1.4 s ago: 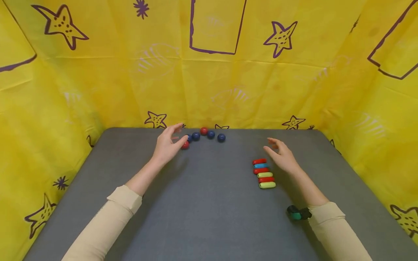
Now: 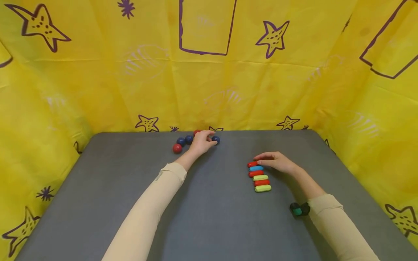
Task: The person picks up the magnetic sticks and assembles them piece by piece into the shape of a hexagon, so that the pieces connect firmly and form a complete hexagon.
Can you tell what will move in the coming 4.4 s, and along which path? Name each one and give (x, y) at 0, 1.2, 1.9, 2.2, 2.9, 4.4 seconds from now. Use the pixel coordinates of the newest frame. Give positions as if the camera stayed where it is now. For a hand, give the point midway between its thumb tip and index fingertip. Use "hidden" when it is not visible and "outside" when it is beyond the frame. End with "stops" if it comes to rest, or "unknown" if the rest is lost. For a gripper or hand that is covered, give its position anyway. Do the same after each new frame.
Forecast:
dark blue magnetic ball: (216, 140) (219, 147) (209, 162) (204, 169) (200, 179) (192, 183)
red magnetic stick: (253, 165) (253, 164) (250, 163) (245, 163) (225, 171) (204, 181)
left hand: (213, 138) (218, 146) (208, 163) (203, 169) (200, 180) (195, 184)
right hand: (255, 162) (255, 163) (252, 163) (247, 163) (226, 170) (205, 180)

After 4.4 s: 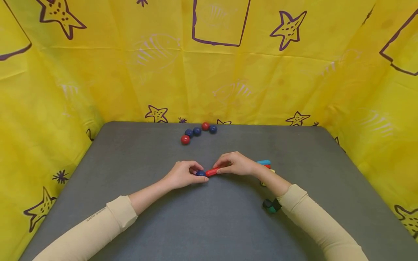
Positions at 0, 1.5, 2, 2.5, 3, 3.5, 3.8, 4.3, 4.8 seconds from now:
dark blue magnetic ball: (213, 129) (213, 129) (213, 129) (214, 129) (217, 148) (221, 165) (221, 165) (219, 166) (218, 169)
left hand: (203, 176) (208, 175) (208, 175) (208, 175) (208, 175) (208, 175) (207, 174) (214, 169) (214, 170)
right hand: (213, 172) (211, 166) (214, 129) (210, 129) (214, 149) (217, 167) (216, 168) (216, 168) (234, 159)

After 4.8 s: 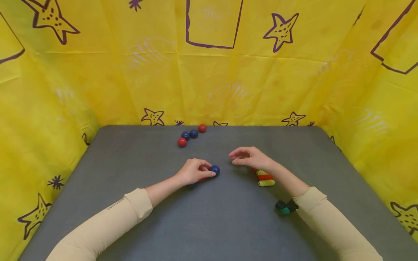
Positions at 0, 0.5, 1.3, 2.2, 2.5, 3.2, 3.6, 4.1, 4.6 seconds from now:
dark blue magnetic ball: (215, 170) (214, 171) (214, 170) (214, 170) (211, 168) (210, 168) (209, 169) (204, 169) hidden
light blue magnetic stick: (260, 163) (259, 163) (236, 165) (223, 167) (222, 167) (222, 168) (221, 168) (216, 168) (214, 167)
red magnetic ball: (202, 128) (202, 128) (202, 128) (202, 128) (202, 128) (202, 128) (202, 128) (202, 128) (213, 143)
right hand: (230, 160) (261, 162) (238, 164) (225, 167) (224, 166) (217, 154) (206, 130) (200, 128) (212, 145)

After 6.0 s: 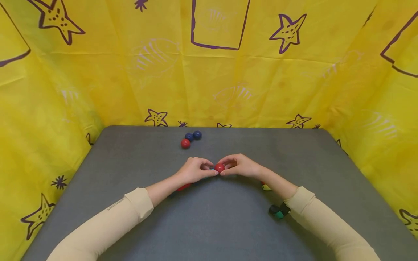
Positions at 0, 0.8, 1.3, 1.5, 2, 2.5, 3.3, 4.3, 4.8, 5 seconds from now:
red magnetic stick: (184, 188) (181, 190) (181, 190) (181, 190) (181, 190) (181, 191) (176, 193) (168, 198) stops
light blue magnetic stick: hidden (209, 171) (208, 171) (208, 171) (208, 171) (208, 171) hidden (192, 182) stops
red magnetic ball: (220, 167) (218, 169) (217, 169) (217, 169) (217, 169) (216, 170) (211, 169) (204, 176) stops
red magnetic stick: (261, 172) (261, 172) (262, 171) (260, 170) (237, 168) (227, 168) (223, 167) (218, 168) stops
right hand: (217, 170) (242, 161) (264, 171) (261, 171) (237, 169) (228, 168) (223, 169) (204, 138) (193, 136) (196, 138)

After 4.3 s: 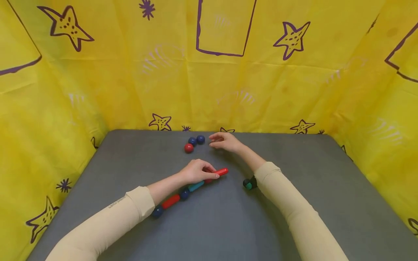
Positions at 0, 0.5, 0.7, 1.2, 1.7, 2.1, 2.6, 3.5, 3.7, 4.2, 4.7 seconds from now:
red magnetic stick: (221, 173) (220, 172) (220, 172) (221, 173) (221, 174) (219, 177) stops
dark blue magnetic ball: (201, 139) (201, 139) (203, 141) (230, 162) (232, 170) (231, 170) (229, 172) stops
yellow-green magnetic stick: hidden hidden hidden hidden hidden hidden hidden (270, 180) (268, 180) (243, 171) (239, 170)
right hand: (207, 142) (197, 140) (200, 142) (226, 164) (228, 172) (228, 172) (230, 172) (271, 182) (268, 181) (241, 172) (237, 171)

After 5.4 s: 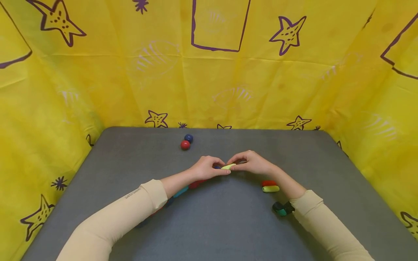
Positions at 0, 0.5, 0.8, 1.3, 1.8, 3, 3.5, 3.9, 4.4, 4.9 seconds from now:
dark blue magnetic ball: hidden (133, 229) (130, 231) (123, 233) (123, 234) (124, 233) (122, 232) (122, 232) (147, 246) (183, 232)
red magnetic stick: (154, 211) (147, 217) (144, 220) (138, 221) (140, 221) (140, 221) (138, 218) (138, 218) (150, 229) (174, 222)
dark blue magnetic ball: (168, 202) (163, 205) (161, 205) (155, 207) (155, 208) (156, 208) (154, 207) (154, 207) hidden hidden
light blue magnetic stick: (181, 192) (176, 194) (174, 195) (168, 197) (169, 198) (169, 197) (167, 197) (167, 197) (167, 195) (168, 192)
red magnetic ball: (193, 186) (188, 186) (187, 188) (181, 189) (181, 190) (182, 190) (180, 189) (180, 189) (177, 186) (172, 180)
red magnetic stick: (201, 182) (197, 183) (196, 183) (191, 184) (192, 185) (191, 185) (193, 183) (193, 183) (191, 181) (186, 178)
dark blue magnetic ball: (216, 167) hidden hidden hidden hidden (208, 171) (206, 178) (206, 178) (203, 177) (199, 175)
yellow-green magnetic stick: (228, 167) (225, 168) (224, 169) (218, 169) (219, 170) (220, 171) (218, 173) (218, 174) (216, 173) (212, 174)
dark blue magnetic ball: (189, 138) (189, 138) (189, 138) (189, 138) (207, 144) (231, 167) (230, 168) (229, 169) (227, 170) (224, 173)
left hand: (226, 172) (222, 173) (221, 174) (215, 175) (216, 175) (216, 176) (204, 173) (147, 206) (153, 223) (169, 224)
right hand: (227, 169) (219, 157) (201, 142) (185, 139) (204, 146) (228, 169) (227, 169) (227, 171) (226, 171) (221, 175)

